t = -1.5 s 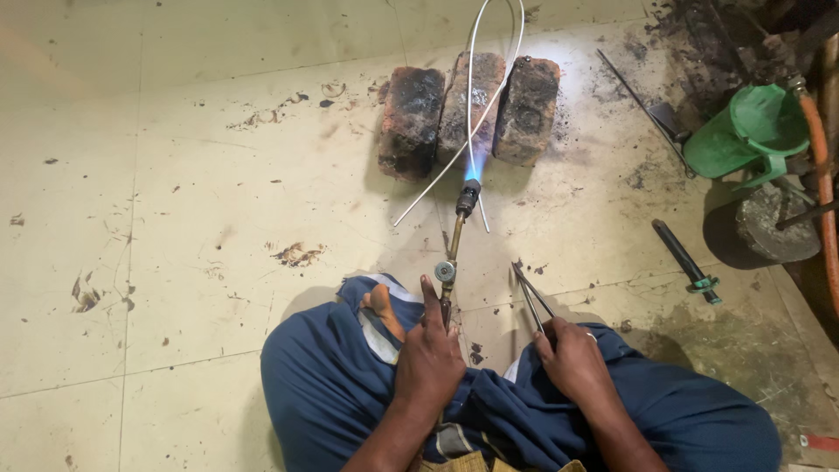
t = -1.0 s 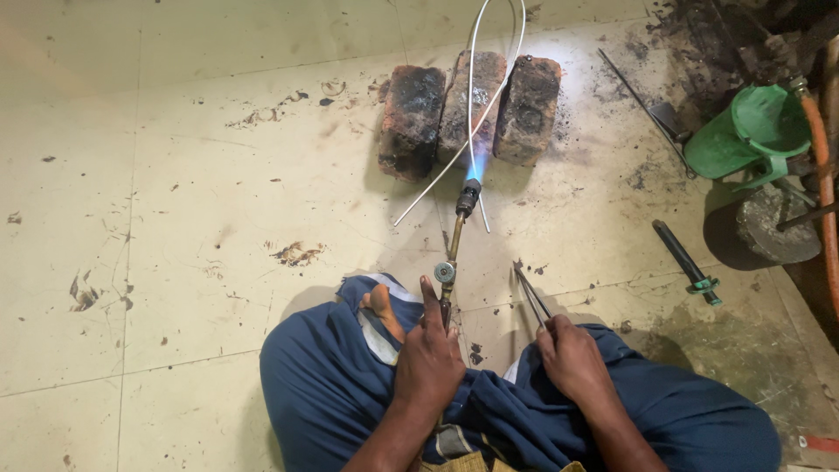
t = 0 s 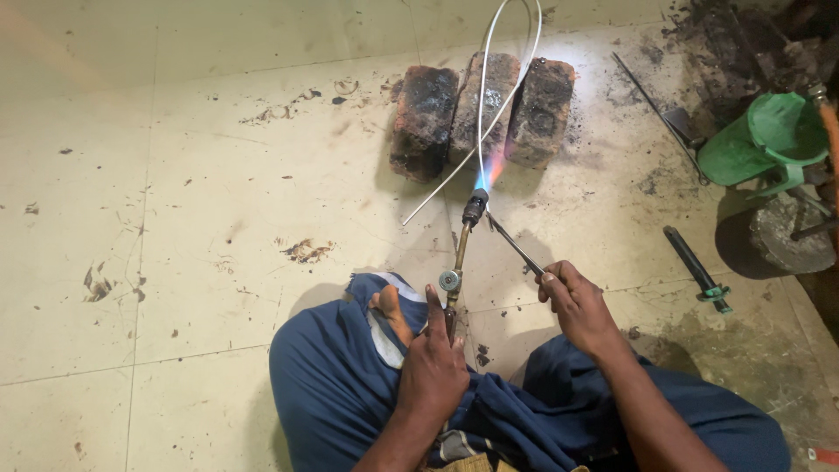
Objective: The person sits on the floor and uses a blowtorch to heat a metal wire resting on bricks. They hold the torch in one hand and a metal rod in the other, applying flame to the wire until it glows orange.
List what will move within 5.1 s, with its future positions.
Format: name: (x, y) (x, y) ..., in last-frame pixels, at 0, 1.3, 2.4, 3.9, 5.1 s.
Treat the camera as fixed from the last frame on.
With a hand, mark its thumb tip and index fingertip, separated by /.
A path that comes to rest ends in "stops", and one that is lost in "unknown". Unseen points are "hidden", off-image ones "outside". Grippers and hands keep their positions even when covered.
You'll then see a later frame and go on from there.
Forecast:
brass blowtorch: (456, 267) (414, 238) (419, 238) (410, 245) (409, 260)
metal tweezers: (516, 246) (494, 273) (498, 269) (480, 239) (537, 96)
looped silver wire: (505, 105) (492, 103) (492, 103) (492, 103) (510, 87)
left hand: (462, 342)/(423, 285) (423, 293)/(381, 238) (428, 291)/(388, 235) (422, 301)/(378, 250) (422, 318)/(383, 267)
right hand: (547, 275)/(543, 286) (511, 303)/(504, 307) (511, 300)/(509, 302) (498, 264)/(489, 268) (552, 105)/(553, 121)

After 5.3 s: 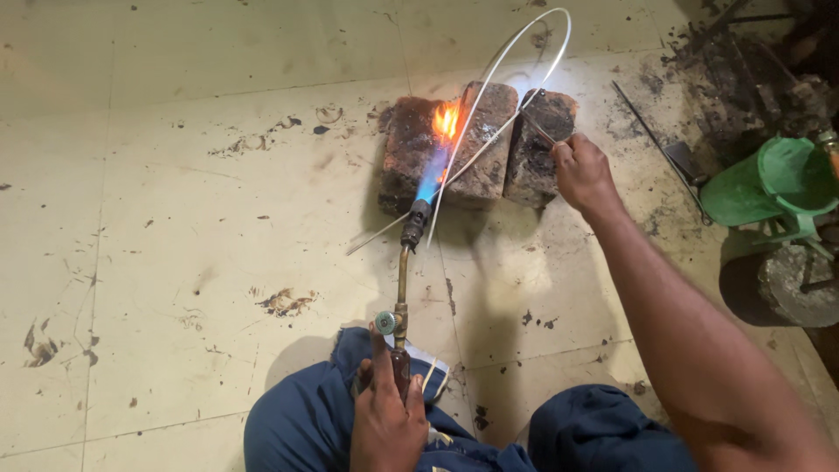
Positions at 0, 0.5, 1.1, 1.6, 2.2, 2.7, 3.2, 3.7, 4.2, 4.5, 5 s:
brass blowtorch: (400, 312) (401, 310) (404, 302) (402, 297) (408, 294) (416, 293) (391, 305) (381, 322) (351, 352) (348, 369) (348, 374)
metal tweezers: (540, 130) (566, 172) (582, 249) (554, 288) (557, 302) stops
looped silver wire: (513, 118) (543, 149) (528, 159) stops
left hand: (414, 375)/(370, 323) (417, 375)/(370, 319) (417, 372)/(371, 311) (417, 360)/(372, 304) (421, 361)/(378, 303) (427, 358)/(385, 298) (408, 372)/(362, 315) (396, 397)/(350, 336) (379, 417)/(362, 369) (371, 438)/(351, 380) (374, 441)/(354, 383)
right hand: (559, 141)/(555, 156) (587, 186)/(577, 198) (603, 280)/(594, 290) (559, 318)/(567, 320) (545, 346)/(562, 333) (542, 345)/(562, 330) (547, 331)/(564, 326) (549, 323)/(566, 322) stops

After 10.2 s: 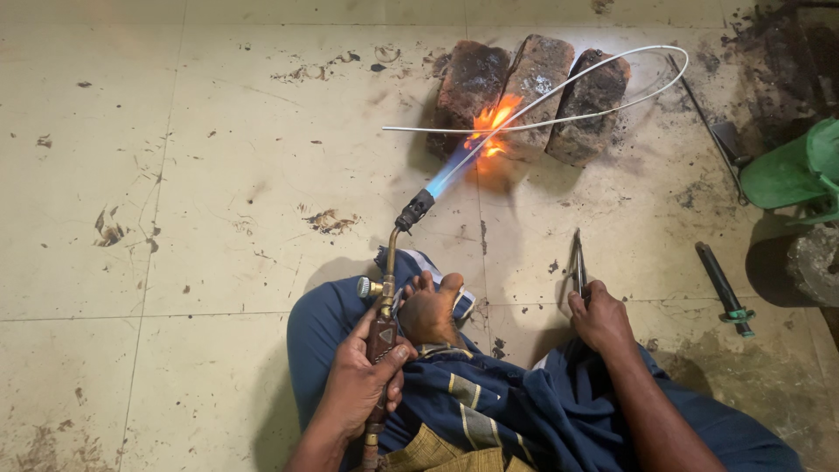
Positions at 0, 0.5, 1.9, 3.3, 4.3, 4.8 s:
brass blowtorch: (388, 287) (387, 287) (387, 287) (387, 287) (395, 276) (402, 264)
left hand: (407, 346)/(387, 298) (408, 346)/(389, 297) (407, 346)/(390, 298) (407, 346)/(388, 298) (413, 333)/(393, 285) (420, 324)/(404, 276)

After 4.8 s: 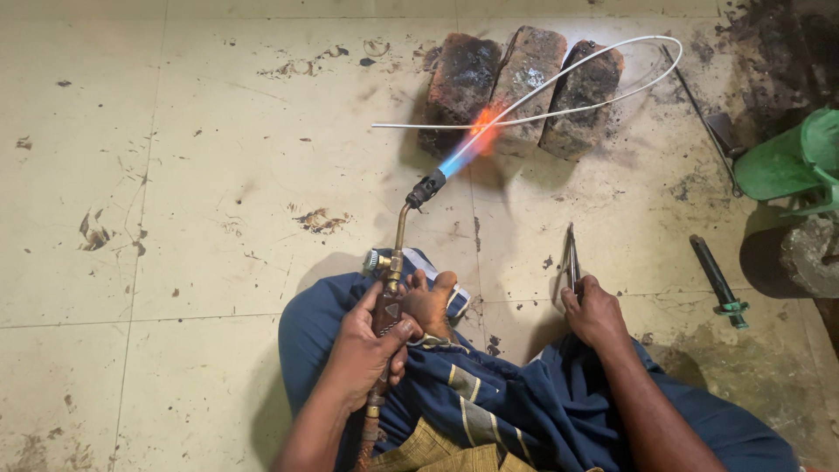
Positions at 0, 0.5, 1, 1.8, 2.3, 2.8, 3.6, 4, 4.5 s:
brass blowtorch: (395, 264) (393, 260) (401, 248) (400, 250) (405, 244) (418, 234) (397, 231) (389, 241) (375, 271)
metal tweezers: (572, 257) (570, 256) (569, 256) (567, 256) (567, 256) (567, 255) (569, 255) (504, 228) (470, 199)
left hand: (414, 324)/(397, 275) (413, 318)/(397, 277) (422, 308)/(412, 267) (422, 309)/(413, 271) (425, 307)/(400, 263) (437, 293)/(412, 247) (416, 289)/(392, 247) (408, 301)/(394, 260) (387, 334)/(363, 285)
right hand: (564, 289)/(581, 288) (563, 289)/(579, 288) (563, 289)/(579, 287) (562, 289)/(578, 287) (561, 289)/(577, 287) (561, 288)/(577, 287) (562, 286)/(578, 285) (511, 258)/(521, 259) (487, 233)/(490, 236)

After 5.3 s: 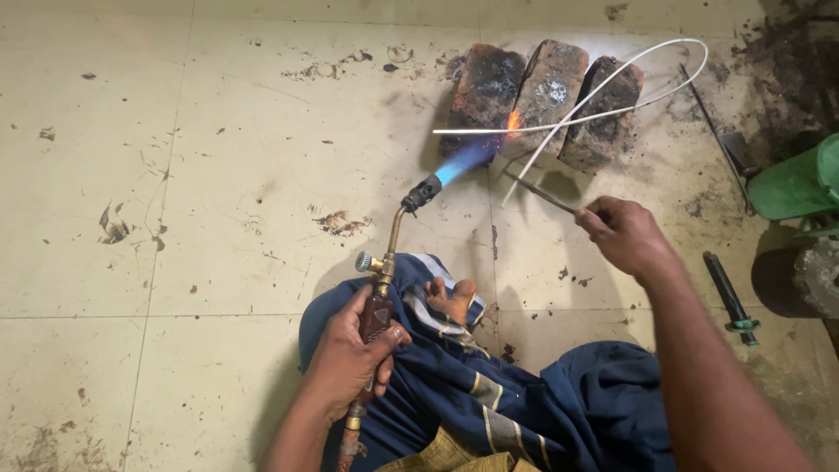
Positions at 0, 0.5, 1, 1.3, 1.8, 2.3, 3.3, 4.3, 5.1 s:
brass blowtorch: (387, 266) (369, 230) (347, 206) (332, 192) (341, 190) stops
metal tweezers: (544, 195) (559, 203) (650, 266) (675, 304) (656, 297) (652, 296) (647, 296) stops
left hand: (400, 329)/(377, 281) (384, 288)/(371, 246) (342, 263)/(343, 218) (326, 253)/(331, 211) (328, 254)/(332, 197) (322, 258)/(321, 197) (327, 256)/(323, 195) stops
right hand: (578, 215)/(585, 229) (596, 224)/(604, 232) (676, 298)/(674, 306) (699, 339)/(697, 346) (679, 329)/(679, 336) (674, 328)/(676, 335) (670, 330)/(673, 334) stops

